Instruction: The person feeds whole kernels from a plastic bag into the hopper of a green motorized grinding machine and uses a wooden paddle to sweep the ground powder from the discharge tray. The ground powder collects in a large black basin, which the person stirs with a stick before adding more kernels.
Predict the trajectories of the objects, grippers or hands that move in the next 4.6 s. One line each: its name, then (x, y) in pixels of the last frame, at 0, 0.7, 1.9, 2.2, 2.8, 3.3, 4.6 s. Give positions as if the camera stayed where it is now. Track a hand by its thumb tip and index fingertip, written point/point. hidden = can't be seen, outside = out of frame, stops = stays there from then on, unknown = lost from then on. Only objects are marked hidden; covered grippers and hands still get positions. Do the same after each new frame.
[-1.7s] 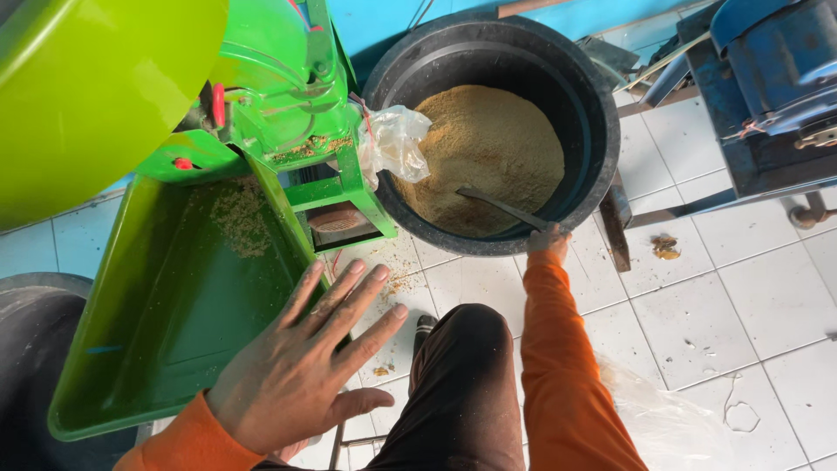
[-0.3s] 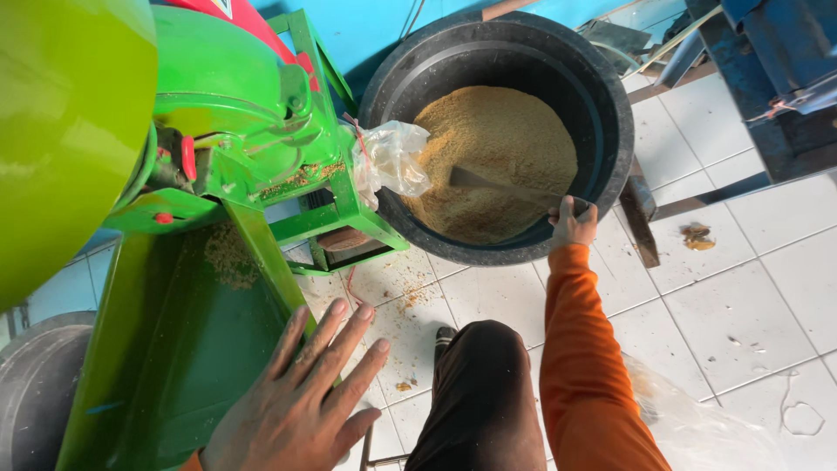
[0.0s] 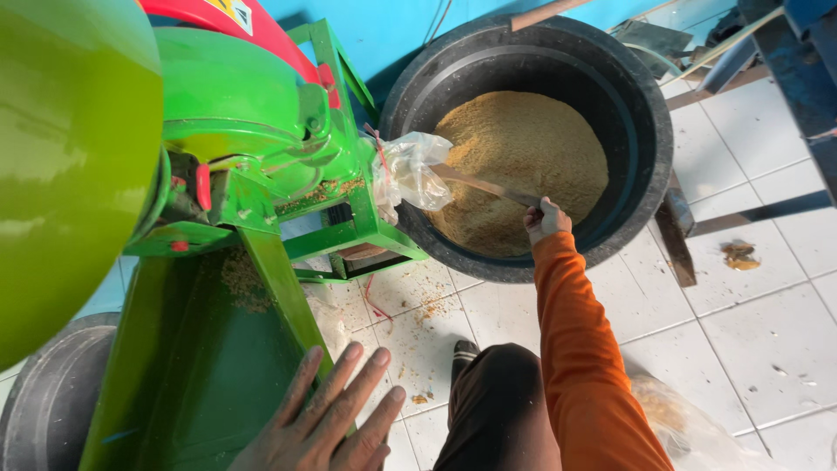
wooden paddle: (487, 187) hidden (465, 218) (467, 224) (533, 212) (560, 274) (188, 399)
right hand: (546, 187)/(541, 190) (373, 147)/(365, 143) (490, 236)/(480, 237) (487, 237)/(480, 236) (546, 252)/(550, 240) (577, 294)/(575, 265) (238, 461)/(255, 422)

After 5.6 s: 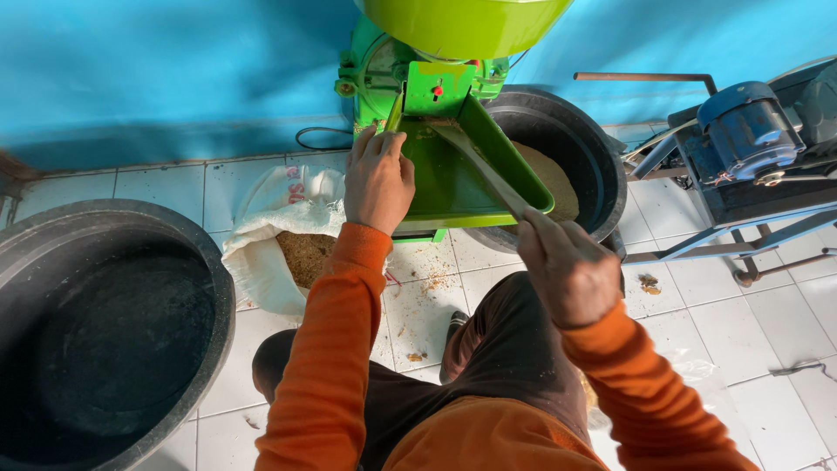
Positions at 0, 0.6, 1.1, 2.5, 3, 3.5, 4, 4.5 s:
wooden paddle: (487, 170) (468, 180) (479, 181) (455, 168) (472, 171) (578, 210) (570, 175) (495, 157)
left hand: (401, 159)/(401, 137) (402, 161)/(402, 138) (403, 162)/(403, 138) (403, 162)/(403, 139) (403, 163)/(402, 137) (408, 167)/(407, 151) (415, 170)/(414, 156) (381, 151)/(379, 119)
right hand: (526, 227)/(531, 212) (506, 234)/(514, 218) (521, 238)/(528, 225) (475, 212)/(484, 197) (487, 208)/(495, 193) (668, 266)/(676, 250) (604, 215)/(611, 205) (475, 209)/(489, 201)

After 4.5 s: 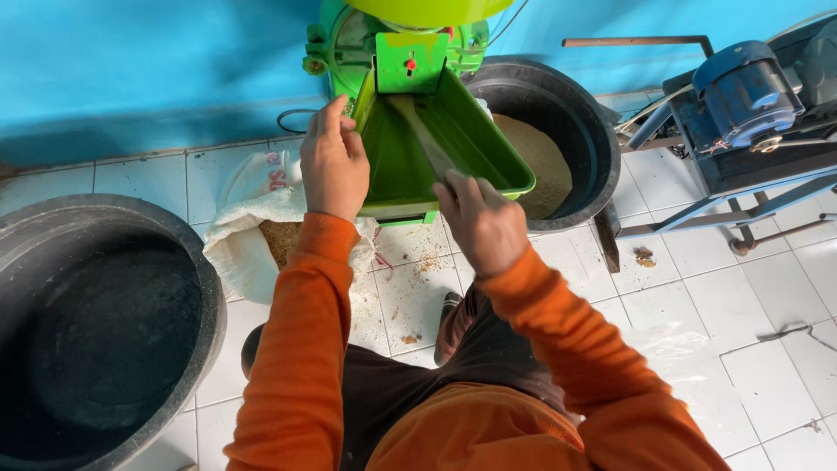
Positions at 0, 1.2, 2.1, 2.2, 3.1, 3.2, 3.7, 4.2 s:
wooden paddle: (426, 140) (446, 174) (614, 167) (588, 177) (586, 203) (586, 203) hidden hidden
large clear plastic bag: (660, 360) (660, 360) (660, 360) (660, 360) (665, 354) (659, 350) outside outside
left hand: (348, 133)/(342, 98) (363, 134)/(357, 103) (506, 163)/(484, 125) (504, 164)/(482, 126) (464, 167)/(457, 161) (454, 179)/(449, 171) (578, 319)/(566, 265) (612, 286)/(656, 291)
right hand: (447, 193)/(462, 183) (513, 202)/(531, 202) (589, 206)/(592, 207) (564, 205)/(568, 206) (666, 375)/(692, 382) (668, 375)/(680, 374) outside outside

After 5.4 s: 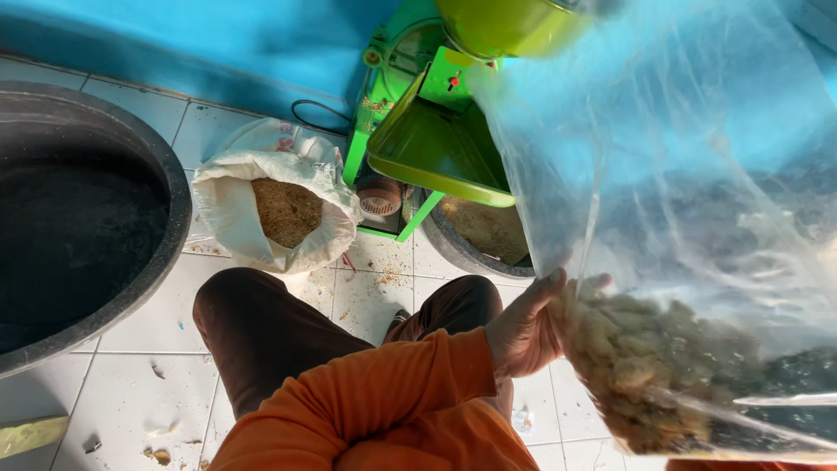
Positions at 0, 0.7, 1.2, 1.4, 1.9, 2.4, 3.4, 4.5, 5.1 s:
large clear plastic bag: (674, 242) (633, 200) (622, 189) (612, 180) (605, 156) (618, 138) (667, 273) (591, 406) hidden
left hand: (556, 275)/(576, 247) (556, 250)/(609, 260) (549, 244)/(621, 243) (560, 234)/(621, 240) (538, 235)/(574, 232) (487, 205)/(504, 200) (527, 210)/(530, 197) (552, 266)/(589, 249) (429, 155)/(426, 152)
right hand: (772, 330)/(737, 334) (796, 303)/(753, 303) (787, 302)/(743, 300) (778, 300)/(734, 296) (790, 271)/(737, 267) (810, 245)/(748, 239) outside (570, 415)/(564, 416) (472, 160)/(477, 142)

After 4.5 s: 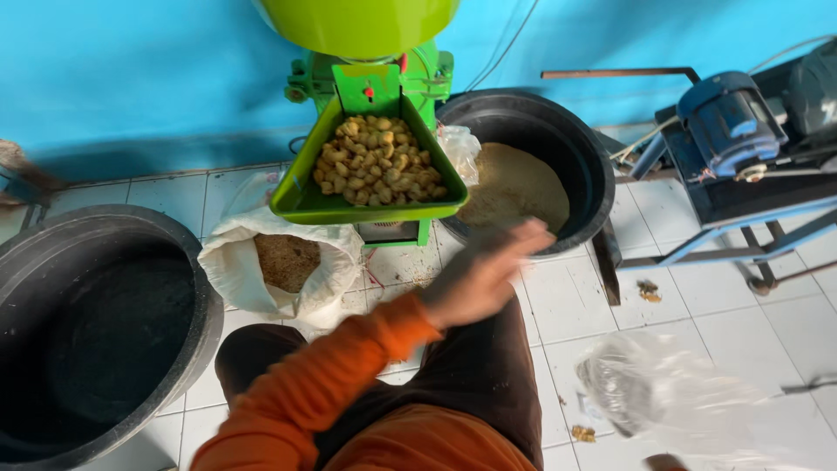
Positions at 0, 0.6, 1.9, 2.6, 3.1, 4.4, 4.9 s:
white woven sack: (281, 256) (281, 256) (262, 238) (251, 240) (227, 232) (240, 234) (234, 238)
left hand: (511, 268)/(544, 239) (368, 169)/(371, 164) (251, 271)/(240, 297) (226, 283)/(232, 283) (211, 272)/(197, 280) (260, 265)/(254, 271) (255, 270)/(255, 272)
right hand: (640, 407)/(635, 409) (399, 165)/(402, 141) (287, 252)/(292, 235) (367, 287)/(369, 285) (260, 246)/(262, 234) (258, 268)/(260, 236) (274, 264)/(283, 259)

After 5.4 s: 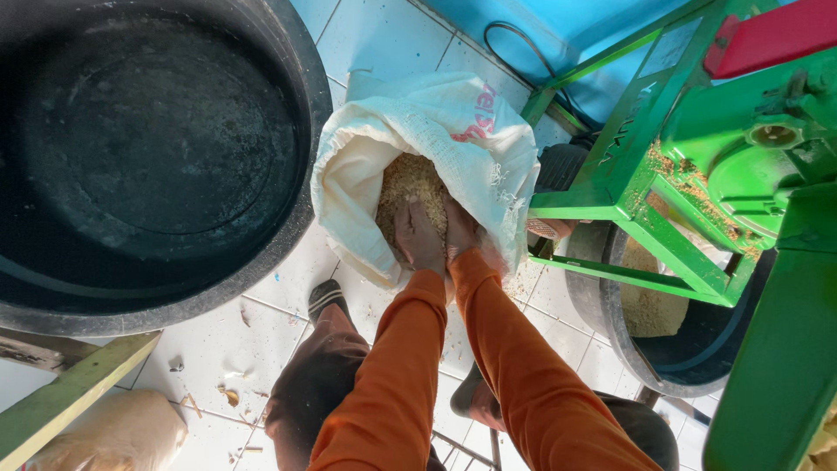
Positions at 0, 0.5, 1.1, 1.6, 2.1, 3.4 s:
handful of coarse grain: (424, 196) (423, 201) (454, 204) (567, 193) outside (785, 410)
left hand: (413, 192)/(414, 187) (405, 196)/(408, 185) (432, 191)/(438, 172) (548, 190)/(535, 135) outside outside
right hand: (449, 187)/(450, 173) (441, 189)/(432, 182) (480, 184)/(456, 175) (587, 193)/(598, 127) outside (778, 420)/(817, 361)

